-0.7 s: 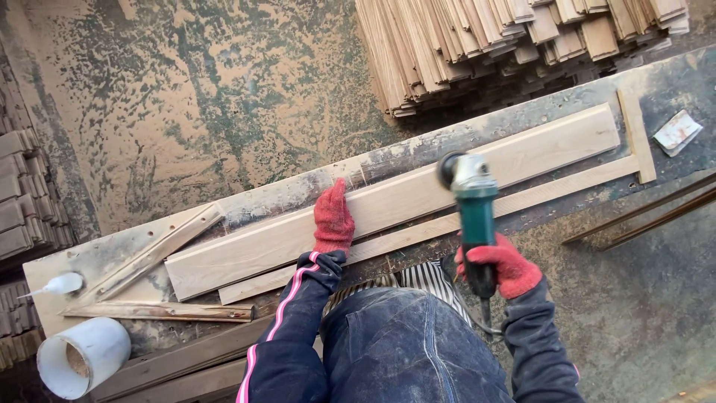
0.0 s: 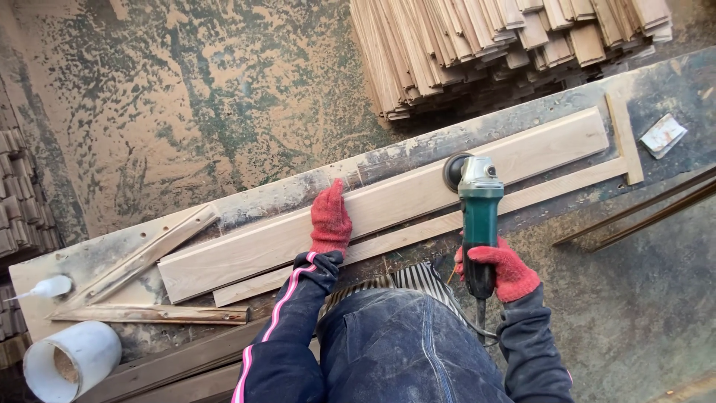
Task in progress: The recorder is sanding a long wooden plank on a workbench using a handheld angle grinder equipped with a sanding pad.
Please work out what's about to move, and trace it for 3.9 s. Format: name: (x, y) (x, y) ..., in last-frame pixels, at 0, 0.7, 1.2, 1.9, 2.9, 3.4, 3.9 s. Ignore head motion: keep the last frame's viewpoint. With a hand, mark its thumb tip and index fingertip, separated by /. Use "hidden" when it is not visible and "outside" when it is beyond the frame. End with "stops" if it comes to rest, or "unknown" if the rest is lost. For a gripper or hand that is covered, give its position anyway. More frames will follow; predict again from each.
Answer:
teal angle grinder with sanding pad: (479, 215) (448, 230) (476, 208) (457, 219) (456, 225) (512, 197) (416, 203)
left hand: (342, 197)/(342, 179) (340, 196)/(341, 179) (340, 196)/(341, 178) (334, 194)/(334, 178) (336, 193)/(333, 177) (321, 196)/(313, 180) (304, 197)/(298, 177)
right hand: (468, 256)/(463, 235) (449, 271)/(446, 249) (471, 243)/(463, 227) (457, 258)/(453, 236) (457, 267)/(452, 246) (499, 232)/(492, 216) (421, 242)/(416, 222)

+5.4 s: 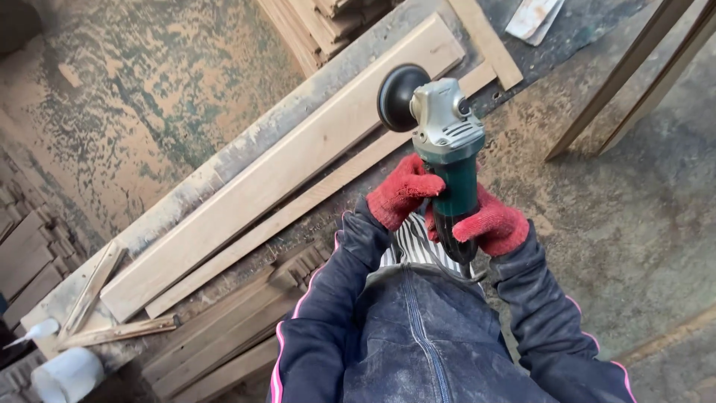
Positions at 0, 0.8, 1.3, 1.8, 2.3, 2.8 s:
teal angle grinder with sanding pad: (452, 170) (539, 42) outside outside outside hidden
left hand: (440, 190)/(462, 164) (578, 52)/(519, 26) (553, 81)/(535, 88) (465, 145)/(469, 140) (461, 138)/(464, 135) (505, 122)/(514, 109)
right hand: (455, 239)/(439, 189) (486, 123)/(508, 86) outside outside outside/(587, 8) (458, 166)/(463, 157)

